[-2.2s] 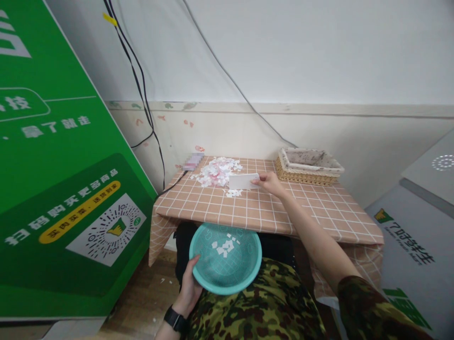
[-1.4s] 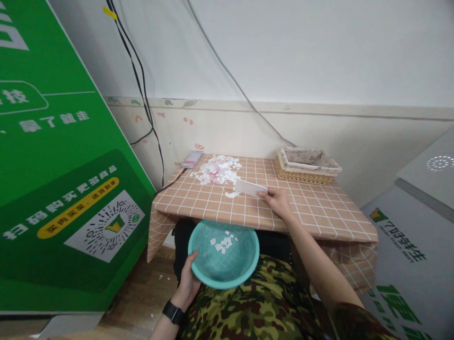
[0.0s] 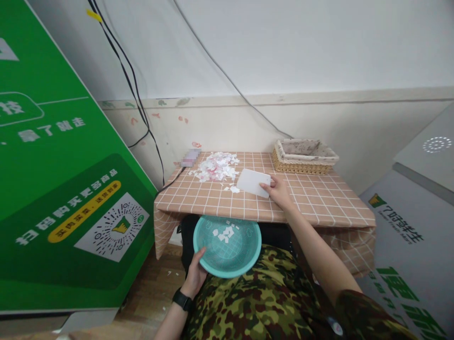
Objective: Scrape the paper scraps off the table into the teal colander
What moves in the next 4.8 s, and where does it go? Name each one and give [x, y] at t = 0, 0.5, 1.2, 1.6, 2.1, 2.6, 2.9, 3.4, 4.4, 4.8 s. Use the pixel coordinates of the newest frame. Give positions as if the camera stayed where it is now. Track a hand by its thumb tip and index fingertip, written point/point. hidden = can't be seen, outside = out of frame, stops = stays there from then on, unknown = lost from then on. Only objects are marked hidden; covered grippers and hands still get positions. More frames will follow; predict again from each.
white scraper card: [253, 183] [252, 186] [249, 186] [245, 185] [242, 188] [244, 188] [243, 191] [247, 182] [232, 191] [249, 178]
small bunch of white paper scraps: [233, 189] [230, 195] [229, 196] [229, 199] [229, 205] [229, 204] [229, 206] [229, 234] [225, 235] [225, 235]
left hand: [204, 249]/[208, 241] [203, 249]/[208, 241] [207, 246]/[214, 237] [207, 247]/[213, 239] [208, 245]/[214, 237] [204, 245]/[211, 236] [202, 247]/[208, 238] [202, 250]/[208, 242] [199, 245]/[204, 239] [196, 243]/[203, 237]
right hand: [262, 183]/[263, 176] [260, 187]/[260, 175] [258, 187]/[258, 175] [254, 186]/[255, 174] [251, 187]/[250, 175] [253, 187]/[252, 175] [252, 190]/[250, 177] [257, 184]/[257, 172] [242, 192]/[240, 178] [257, 180]/[260, 168]

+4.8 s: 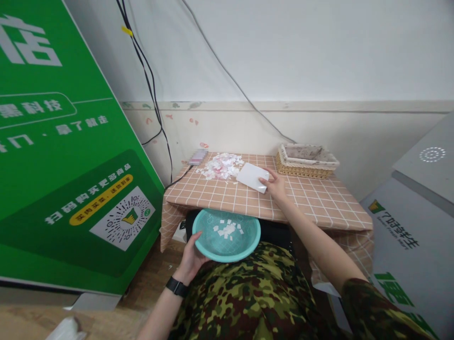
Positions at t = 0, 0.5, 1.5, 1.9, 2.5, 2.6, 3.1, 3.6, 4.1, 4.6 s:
white scraper card: [253, 178] [247, 178] [252, 178] [255, 181] [256, 178] [260, 176] [238, 181] [253, 167] [250, 172] [247, 170]
right hand: [260, 179]/[264, 169] [254, 179]/[255, 169] [261, 181]/[264, 170] [263, 182]/[265, 172] [262, 179]/[267, 168] [265, 177]/[271, 167] [246, 181]/[249, 171] [260, 168]/[262, 170] [259, 171]/[261, 174] [255, 171]/[258, 177]

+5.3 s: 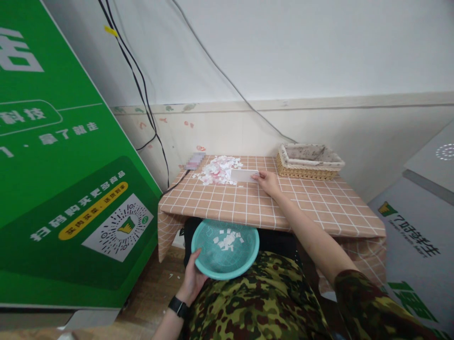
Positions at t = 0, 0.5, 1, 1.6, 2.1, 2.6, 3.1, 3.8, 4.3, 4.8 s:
right hand: [253, 176]/[257, 181] [246, 174]/[251, 179] [251, 174]/[259, 177] [257, 176]/[263, 179] [258, 178]/[261, 180] [259, 174]/[264, 178] [261, 178]/[266, 180] [262, 176]/[268, 178] [258, 173]/[265, 177] [256, 174]/[264, 178]

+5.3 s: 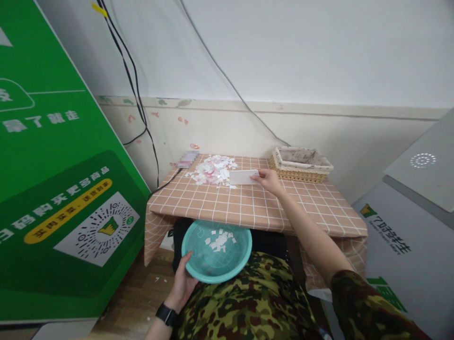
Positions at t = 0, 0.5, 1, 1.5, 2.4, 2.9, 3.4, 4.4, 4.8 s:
white scraper card: [244, 177] [250, 177] [245, 182] [248, 182] [233, 185] [239, 185] [229, 189] [223, 186] [224, 184]
right hand: [252, 177]/[257, 181] [259, 178]/[263, 182] [254, 179]/[261, 184] [257, 180]/[260, 183] [244, 189]/[247, 194] [246, 191]/[247, 196] [236, 196]/[237, 201] [234, 184]/[237, 185] [236, 183]/[238, 184]

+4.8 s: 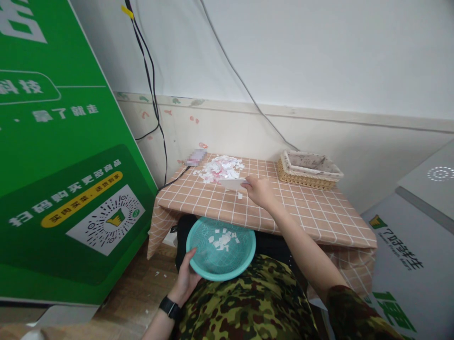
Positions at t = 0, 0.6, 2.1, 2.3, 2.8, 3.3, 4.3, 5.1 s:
right hand: [245, 184]/[246, 185] [251, 184]/[253, 186] [240, 202]/[240, 207] [242, 200]/[243, 205] [241, 201]/[241, 206] [241, 203]/[241, 206] [241, 201]/[241, 201] [232, 198]/[232, 200]

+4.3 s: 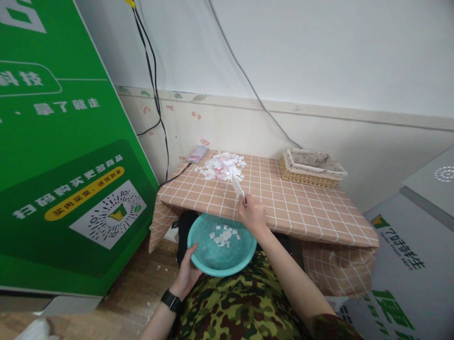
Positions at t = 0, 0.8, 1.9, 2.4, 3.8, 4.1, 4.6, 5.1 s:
white scraper card: [238, 188] [229, 186] [251, 178] [248, 177] [247, 175] [245, 175] [245, 176] [251, 182]
right hand: [242, 198]/[242, 198] [234, 196]/[234, 197] [261, 178]/[262, 181] [256, 176]/[260, 179] [255, 175]/[256, 176] [254, 175]/[254, 174] [252, 175]/[253, 174] [260, 181]/[259, 181]

